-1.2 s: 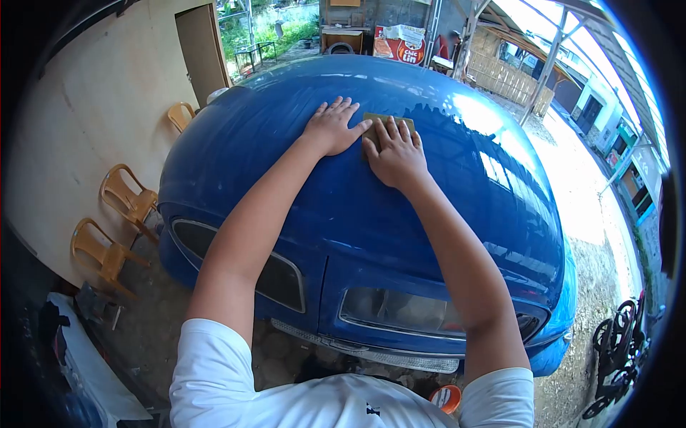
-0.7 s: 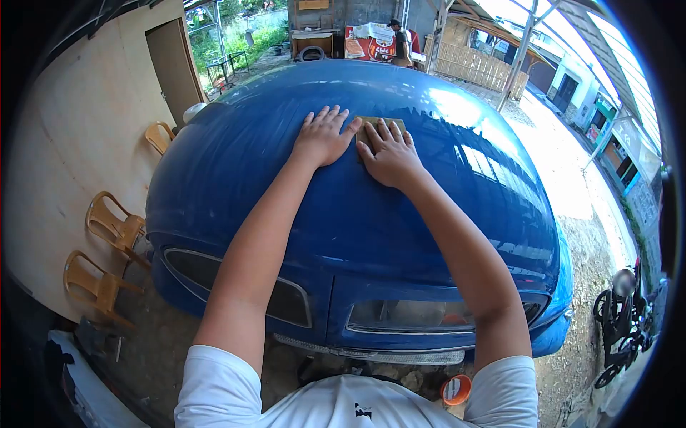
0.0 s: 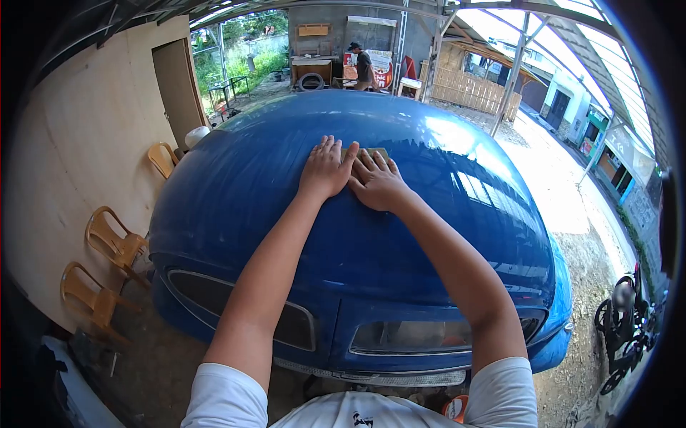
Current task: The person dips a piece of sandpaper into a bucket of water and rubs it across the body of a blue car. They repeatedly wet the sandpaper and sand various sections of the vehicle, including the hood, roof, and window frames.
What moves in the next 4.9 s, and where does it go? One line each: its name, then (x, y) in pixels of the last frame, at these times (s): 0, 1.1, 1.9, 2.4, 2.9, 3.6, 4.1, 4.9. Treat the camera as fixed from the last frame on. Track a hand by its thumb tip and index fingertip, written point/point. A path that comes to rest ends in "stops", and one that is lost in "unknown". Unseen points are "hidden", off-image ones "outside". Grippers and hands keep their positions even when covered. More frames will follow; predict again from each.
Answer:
olive-brown sandpaper sheet: (372, 160) (356, 163) (354, 229) (343, 238) (319, 195) (331, 141) (284, 167) (267, 149)
left hand: (357, 146)/(334, 139) (316, 125)/(326, 132) (339, 209)/(323, 179) (323, 272)/(303, 231) (289, 213)/(274, 170) (275, 182)/(266, 146) (256, 160)/(261, 147) (212, 174)/(224, 160)
right hand: (350, 176)/(355, 154) (337, 176)/(345, 155) (331, 256)/(338, 221) (322, 267)/(328, 233) (302, 216)/(311, 187) (309, 151)/(334, 135) (269, 183)/(278, 162) (251, 157)/(269, 144)

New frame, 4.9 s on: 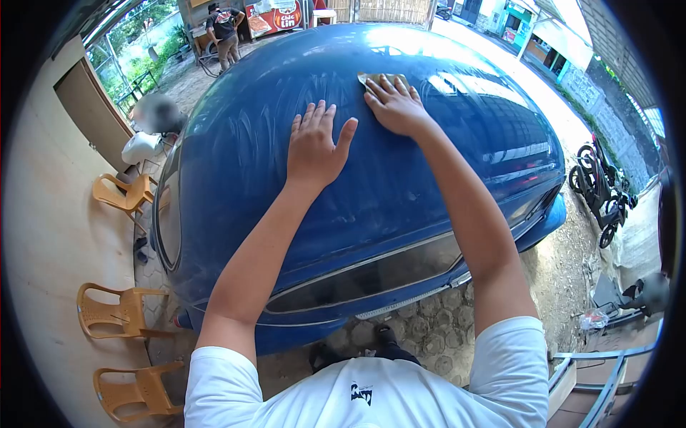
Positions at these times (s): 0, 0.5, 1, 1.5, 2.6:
olive-brown sandpaper sheet: (383, 85) (361, 147) (347, 222) (368, 230) (513, 191)
left hand: (353, 124)/(330, 106) (360, 146)/(333, 115) (345, 279)/(322, 231) (347, 291)/(329, 253) (461, 254)/(433, 218)
right hand: (367, 96)/(370, 79) (348, 183)/(342, 151) (348, 245)/(344, 216) (369, 257)/(364, 232) (508, 208)/(505, 195)

